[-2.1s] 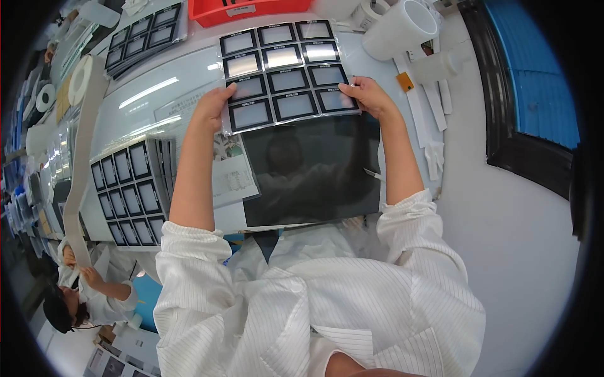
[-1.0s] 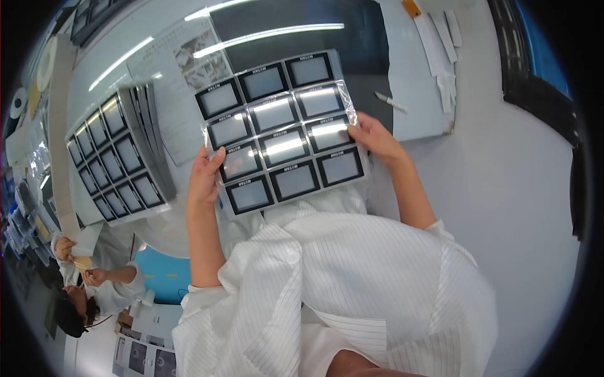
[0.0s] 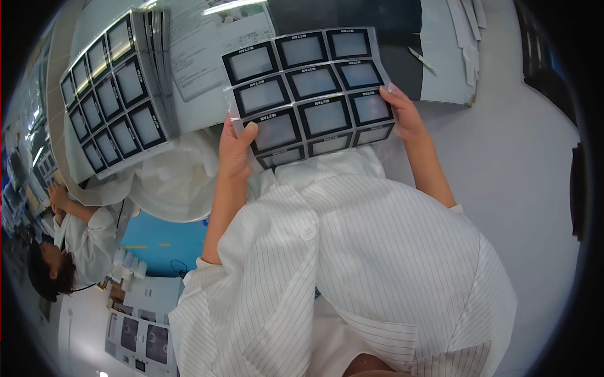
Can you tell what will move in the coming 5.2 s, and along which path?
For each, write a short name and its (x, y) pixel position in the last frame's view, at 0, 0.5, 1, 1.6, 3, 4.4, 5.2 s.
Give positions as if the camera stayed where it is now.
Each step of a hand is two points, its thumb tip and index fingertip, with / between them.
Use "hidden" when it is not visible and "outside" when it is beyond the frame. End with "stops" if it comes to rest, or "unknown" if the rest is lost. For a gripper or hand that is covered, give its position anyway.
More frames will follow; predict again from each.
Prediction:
clear sheets of black-framed panels: (312, 97) (313, 97) (314, 96) (312, 97) (302, 106) (304, 106) (313, 105)
left hand: (255, 123)/(246, 107) (260, 123)/(249, 105) (256, 121)/(254, 118) (257, 124)/(263, 117) (260, 125)/(266, 116) stops
right hand: (382, 87)/(372, 79) (382, 86)/(373, 80) (375, 91)/(369, 86) (369, 97)/(369, 94) (262, 114)/(255, 111) (301, 108)/(296, 104) (358, 103)/(355, 100)

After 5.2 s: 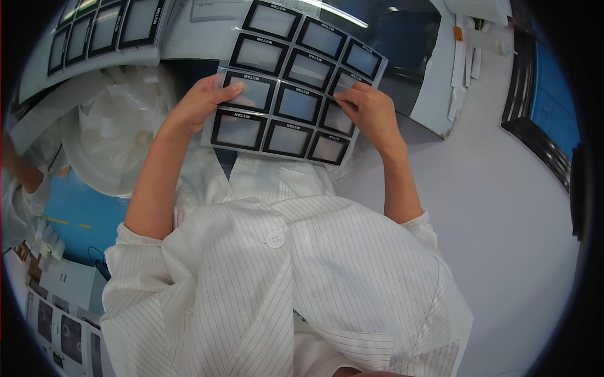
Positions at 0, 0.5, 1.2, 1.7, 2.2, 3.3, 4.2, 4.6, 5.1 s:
clear sheets of black-framed panels: (300, 87) (302, 86) (318, 100) (325, 53) (337, 39) hidden hidden hidden hidden
clear sheet of twelve black frames: (104, 26) (104, 26) (104, 26) (104, 26) (104, 26) (104, 26) (104, 26) (104, 26) outside
left hand: (241, 86)/(245, 88) (240, 86)/(243, 87) (272, 60)/(272, 64) (250, 41)/(233, 32) (280, 66)/(293, 75) (279, 34)/(276, 27) outside outside outside
right hand: (343, 101)/(342, 98) (367, 113)/(365, 108) (352, 133)/(352, 125) (369, 83)/(370, 90) (387, 60)/(381, 54) unknown

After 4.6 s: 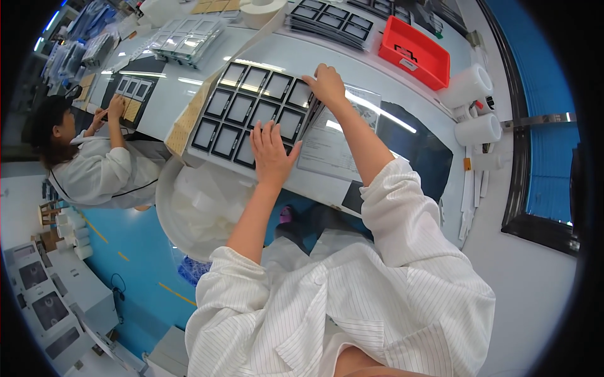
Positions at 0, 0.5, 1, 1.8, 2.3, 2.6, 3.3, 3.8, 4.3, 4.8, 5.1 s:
clear sheet of twelve black frames: (251, 115) (255, 113) (256, 116) (255, 98) (384, 184) (389, 189) (397, 186) (388, 198) (387, 199) (385, 199) (381, 204)
clear plastic trim strip: hidden hidden hidden hidden hidden hidden hidden (375, 208) (379, 226) (394, 228) (402, 225)
left hand: (298, 143)/(276, 126) (294, 145)/(286, 141) (197, 130)/(192, 132) (200, 118)/(201, 112) (334, 202)/(336, 196) (348, 210)/(350, 209) (361, 202)/(364, 202) (355, 219)/(361, 204) (360, 206)/(364, 200) (359, 208)/(366, 201) (350, 208)/(357, 200)
right hand: (299, 82)/(314, 81) (313, 80)/(317, 78) (278, 158)/(300, 131) (298, 143)/(314, 127) (411, 195)/(420, 189) (357, 211)/(371, 183) (370, 203)/(377, 182) (378, 202)/(380, 194) (373, 222)/(375, 194) (385, 228)/(377, 198) (396, 228)/(379, 200)

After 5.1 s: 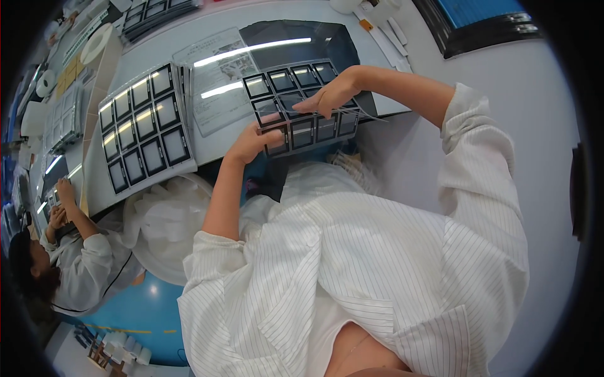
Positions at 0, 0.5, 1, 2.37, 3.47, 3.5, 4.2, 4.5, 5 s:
clear sheet of twelve black frames: (300, 107) (295, 106) (287, 120) (325, 95) (289, 13) (286, 14) (267, 21) stops
clear plastic trim strip: (335, 109) (324, 93) (324, 59) hidden hidden hidden hidden hidden hidden
left hand: (278, 133)/(281, 122) (269, 121)/(271, 116) (258, 132)/(262, 118) (314, 96)/(321, 82) (302, 36)/(304, 34) (297, 37)/(301, 36) (283, 72)/(283, 75) (190, 128)/(167, 125) (194, 123)/(161, 127)
right hand: (329, 115)/(297, 106) (308, 102)/(286, 105) (391, 50)/(342, 56) (359, 98)/(341, 92) outside outside (194, 55)/(190, 47) (165, 97)/(171, 67) (159, 87)/(177, 64)

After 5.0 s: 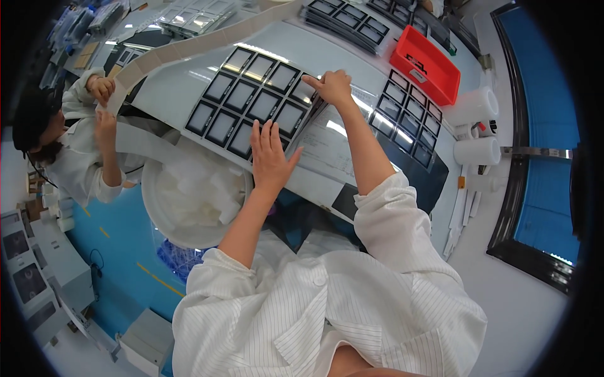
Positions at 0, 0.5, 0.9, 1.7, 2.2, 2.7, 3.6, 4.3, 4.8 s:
clear sheet of twelve black frames: (253, 105) (253, 105) (255, 108) (291, 118) (380, 211) (395, 221) (377, 223) (373, 222) (371, 233)
clear plastic trim strip: hidden hidden hidden hidden hidden hidden (369, 233) (385, 248) (387, 243)
left hand: (299, 148)/(275, 125) (199, 126)/(188, 119) (186, 126)/(183, 128) (213, 142)/(217, 134) (336, 233)/(335, 233) (364, 227)/(365, 225) (329, 228)/(334, 226) (348, 226)/(354, 221) (344, 229)/(351, 223)
right hand: (298, 87)/(325, 83) (297, 139)/(308, 118) (266, 175)/(294, 145) (345, 156)/(339, 142) (369, 233)/(394, 212) (356, 244)/(372, 207) (370, 227)/(374, 224) (379, 251)/(371, 224) (381, 246)/(371, 230)

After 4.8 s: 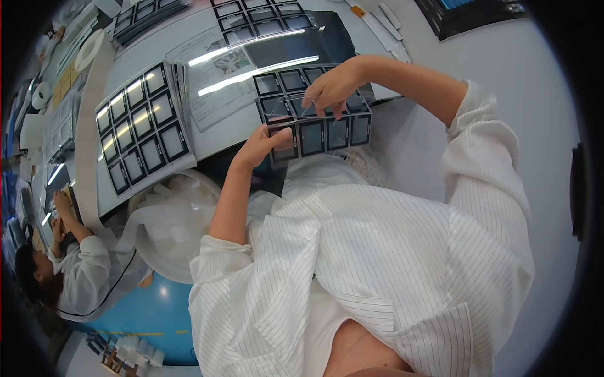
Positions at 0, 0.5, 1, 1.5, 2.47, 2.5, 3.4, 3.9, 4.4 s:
clear sheet of twelve black frames: (311, 111) (315, 110) (315, 106) (306, 111) (316, 120) (315, 122) (282, 121) (296, 73) (307, 57)
clear plastic trim strip: (330, 104) (317, 96) (322, 81) (325, 96) (332, 80) (341, 78) (386, 180) (351, 166) hidden
left hand: (288, 132)/(293, 123) (296, 120)/(305, 117) (297, 118)/(303, 113) (289, 127)/(294, 122) (290, 132)/(297, 124) (291, 136)/(298, 127) (258, 112)/(259, 95) (265, 75)/(250, 55) (182, 111)/(234, 63)
right hand: (325, 110)/(308, 109) (318, 115)/(316, 87) (309, 118)/(311, 102) (306, 101)/(312, 99) (347, 70)/(340, 71) (359, 64)/(351, 65) (398, 169)/(401, 169) (343, 183)/(344, 175) (367, 60)/(358, 56)

